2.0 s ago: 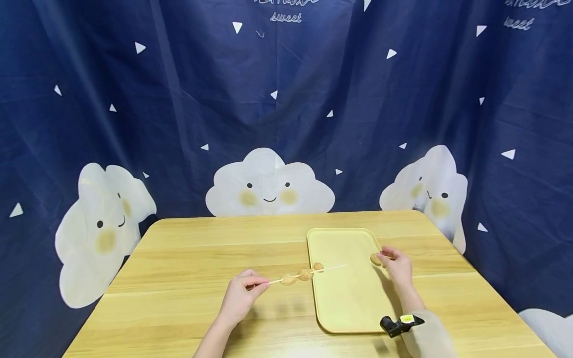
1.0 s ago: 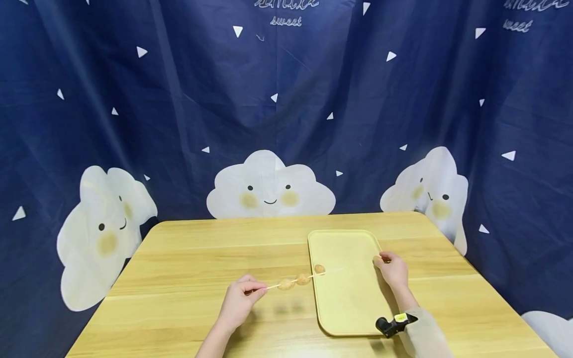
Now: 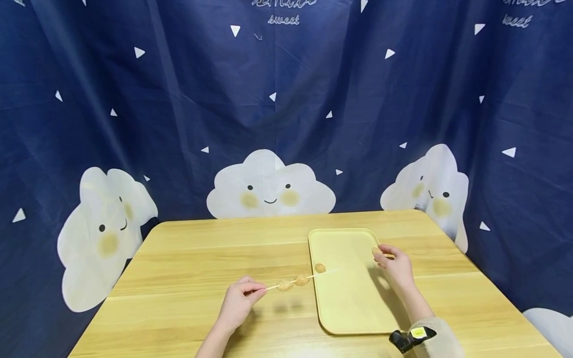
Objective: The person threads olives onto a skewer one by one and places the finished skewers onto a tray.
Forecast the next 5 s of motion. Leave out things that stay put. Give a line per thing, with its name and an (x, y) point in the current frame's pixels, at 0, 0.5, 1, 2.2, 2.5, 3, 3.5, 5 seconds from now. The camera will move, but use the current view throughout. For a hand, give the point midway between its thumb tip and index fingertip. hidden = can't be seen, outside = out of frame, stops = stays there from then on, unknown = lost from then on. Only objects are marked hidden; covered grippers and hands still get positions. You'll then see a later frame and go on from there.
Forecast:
yellow-green olive: (376, 252) (368, 252) (349, 264) (343, 271) (341, 274) (342, 272) (339, 273) (333, 271)
right hand: (376, 250) (366, 254) (348, 265) (340, 273) (339, 277) (340, 273) (338, 275) (332, 275)

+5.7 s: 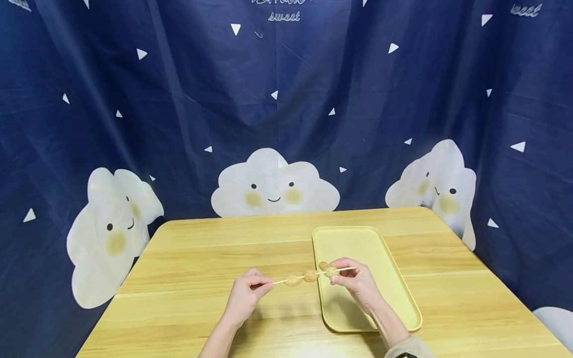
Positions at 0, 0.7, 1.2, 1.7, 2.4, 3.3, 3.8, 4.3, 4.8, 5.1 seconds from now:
wooden skewer with olives: (310, 276) (311, 279) (310, 279) (313, 277) (303, 274) (292, 269) stops
yellow-green olive: (331, 271) (329, 275) (329, 273) (330, 272) (321, 268) (308, 264) stops
left hand: (273, 288) (275, 290) (274, 291) (277, 289) (267, 286) (256, 286) stops
right hand: (330, 276) (329, 278) (327, 278) (329, 276) (331, 265) (324, 265) (321, 268) (324, 268) (327, 268) (329, 269)

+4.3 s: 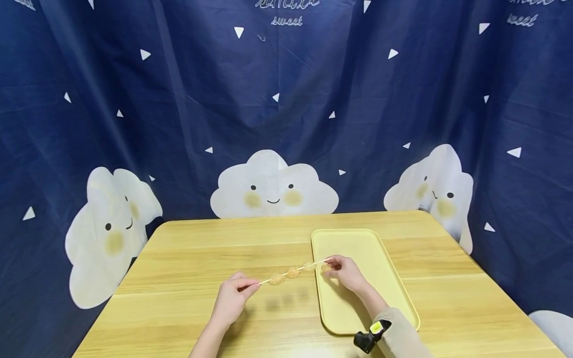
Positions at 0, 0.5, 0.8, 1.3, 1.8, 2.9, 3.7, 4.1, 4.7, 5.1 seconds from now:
wooden skewer with olives: (293, 272) (292, 272) (292, 271) (291, 274) (292, 277) (291, 282) (290, 285) (292, 285) (292, 283) (295, 281)
yellow-green olive: (310, 266) (309, 266) (308, 266) (306, 268) (309, 272) (308, 278) (308, 281) (308, 281) (309, 279) (313, 278)
yellow-brown olive: (326, 268) (330, 266) (333, 267) (337, 265) (337, 265) (338, 269) (336, 273) stops
right hand: (323, 270) (327, 270) (329, 270) (333, 269) (334, 269) (334, 272) (333, 276) stops

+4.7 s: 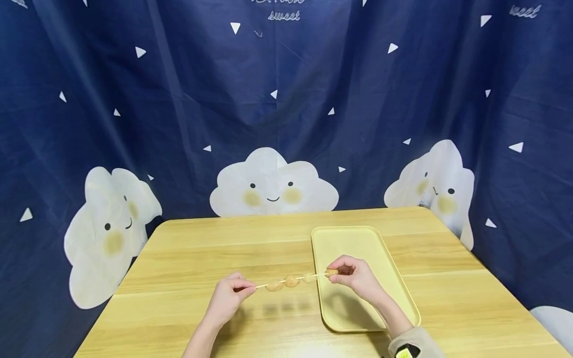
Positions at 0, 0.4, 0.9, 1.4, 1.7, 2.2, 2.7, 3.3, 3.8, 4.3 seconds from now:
wooden skewer with olives: (292, 281) (294, 280) (296, 280) (302, 283) (310, 281) (323, 278) (337, 281) (343, 277) (343, 261) (346, 251)
yellow-green olive: (309, 277) (312, 277) (315, 276) (320, 278) (326, 273) (337, 267) (345, 266) (351, 262) (347, 246) (346, 235)
yellow-brown olive: (331, 272) (332, 272) (331, 274) (335, 271) (341, 264) (349, 256) (352, 252) (357, 248) (352, 233) (347, 224)
left hand: (255, 291) (257, 289) (260, 290) (267, 295) (274, 300) (293, 308) (316, 327) (327, 321) (332, 302) (345, 286)
right hand: (328, 276) (329, 277) (327, 277) (332, 274) (338, 268) (348, 258) (352, 254) (372, 261) (409, 283) (411, 300)

